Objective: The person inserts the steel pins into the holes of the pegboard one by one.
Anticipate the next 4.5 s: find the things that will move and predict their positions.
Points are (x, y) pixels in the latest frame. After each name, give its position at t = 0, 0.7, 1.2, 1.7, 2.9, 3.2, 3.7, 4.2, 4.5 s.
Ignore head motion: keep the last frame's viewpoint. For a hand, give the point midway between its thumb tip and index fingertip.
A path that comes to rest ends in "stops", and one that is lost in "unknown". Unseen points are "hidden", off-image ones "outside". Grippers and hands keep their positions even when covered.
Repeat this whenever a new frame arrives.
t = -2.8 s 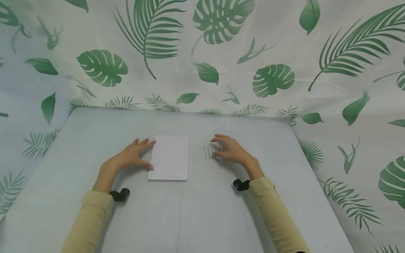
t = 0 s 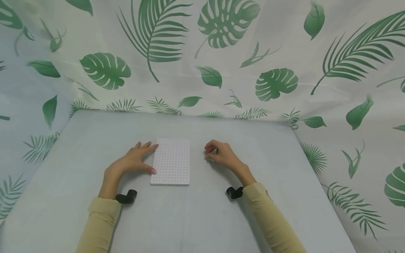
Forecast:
steel pin: (205, 154) (202, 153) (199, 150) (194, 147) (182, 144) (179, 144) stops
right hand: (212, 152) (210, 151) (206, 148) (201, 145) (191, 139) (188, 139) (185, 140) stops

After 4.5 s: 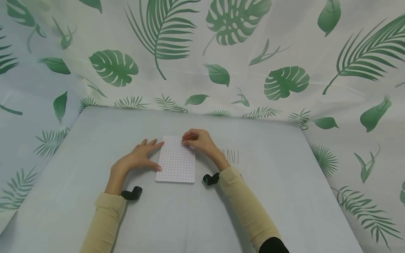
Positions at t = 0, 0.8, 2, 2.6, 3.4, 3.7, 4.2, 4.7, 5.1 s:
steel pin: hidden hidden (217, 154) (216, 152) (217, 153) (216, 152) (214, 152) (211, 151) (208, 150)
right hand: (190, 141) (202, 143) (223, 147) (223, 152) (224, 152) (224, 151) (222, 151) (219, 149) (216, 148)

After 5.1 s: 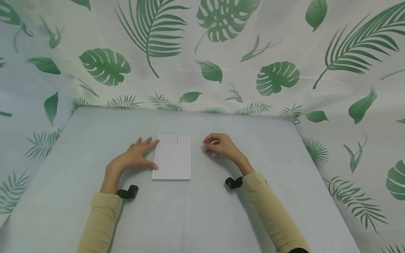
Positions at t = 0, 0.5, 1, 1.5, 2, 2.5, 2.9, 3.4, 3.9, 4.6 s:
steel pin: (203, 147) (200, 146) (194, 143) (188, 141) (184, 141) (180, 141) (178, 142) stops
right hand: (211, 145) (207, 143) (202, 140) (196, 138) (191, 137) (187, 137) (186, 138) (185, 140) stops

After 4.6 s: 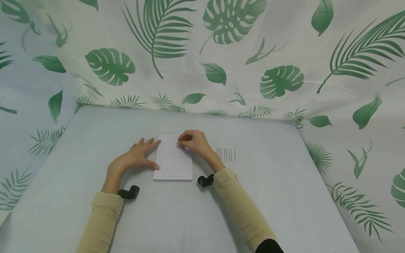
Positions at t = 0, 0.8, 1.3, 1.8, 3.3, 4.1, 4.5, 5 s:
steel pin: (217, 153) hidden hidden hidden (217, 153) (215, 152) (211, 150) (207, 149)
right hand: (186, 142) (196, 138) (204, 139) (217, 145) (224, 153) (223, 149) (220, 147) (215, 147)

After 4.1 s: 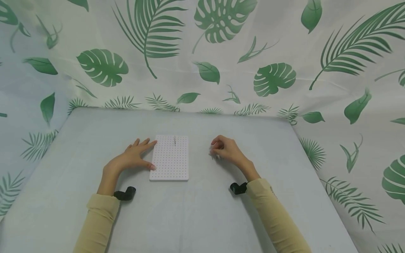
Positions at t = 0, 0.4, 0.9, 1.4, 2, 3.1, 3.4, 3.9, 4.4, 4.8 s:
steel pin: (210, 150) (207, 149) (203, 148) (196, 146) (190, 146) (180, 144) (175, 144) stops
right hand: (219, 148) (216, 146) (210, 145) (204, 144) (198, 142) (187, 140) (183, 141) (181, 143) stops

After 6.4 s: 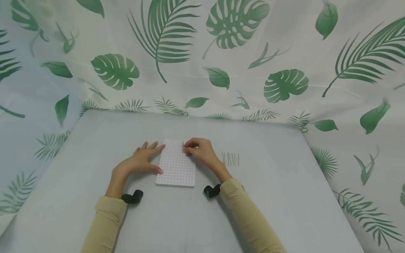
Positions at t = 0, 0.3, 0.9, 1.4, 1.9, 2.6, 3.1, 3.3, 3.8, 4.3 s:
right hand: (191, 148) (191, 148) (193, 149) (205, 149) (218, 148) (229, 154) (230, 157) (230, 157) (230, 153) (230, 152)

